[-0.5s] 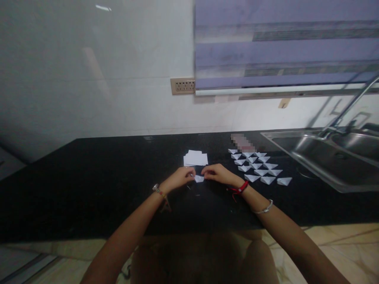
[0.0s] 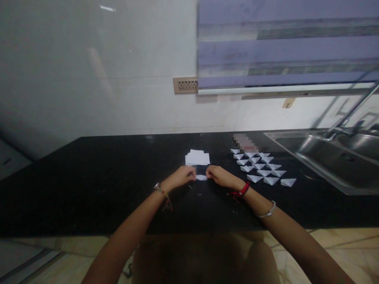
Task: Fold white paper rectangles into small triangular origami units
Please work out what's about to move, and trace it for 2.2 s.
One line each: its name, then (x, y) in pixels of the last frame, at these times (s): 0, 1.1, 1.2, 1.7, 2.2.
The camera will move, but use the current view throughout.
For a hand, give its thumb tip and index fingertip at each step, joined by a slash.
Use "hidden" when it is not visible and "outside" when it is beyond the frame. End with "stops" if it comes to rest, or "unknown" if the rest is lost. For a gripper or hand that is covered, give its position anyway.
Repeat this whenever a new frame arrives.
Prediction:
left hand: (196, 178)/(196, 179) (196, 177)/(195, 178) (196, 177)/(195, 178) (195, 179)/(195, 174) (197, 179)/(199, 170)
right hand: (210, 175)/(208, 179) (209, 177)/(206, 178) (208, 177)/(206, 176) (206, 179)/(203, 171) (207, 176)/(204, 172)

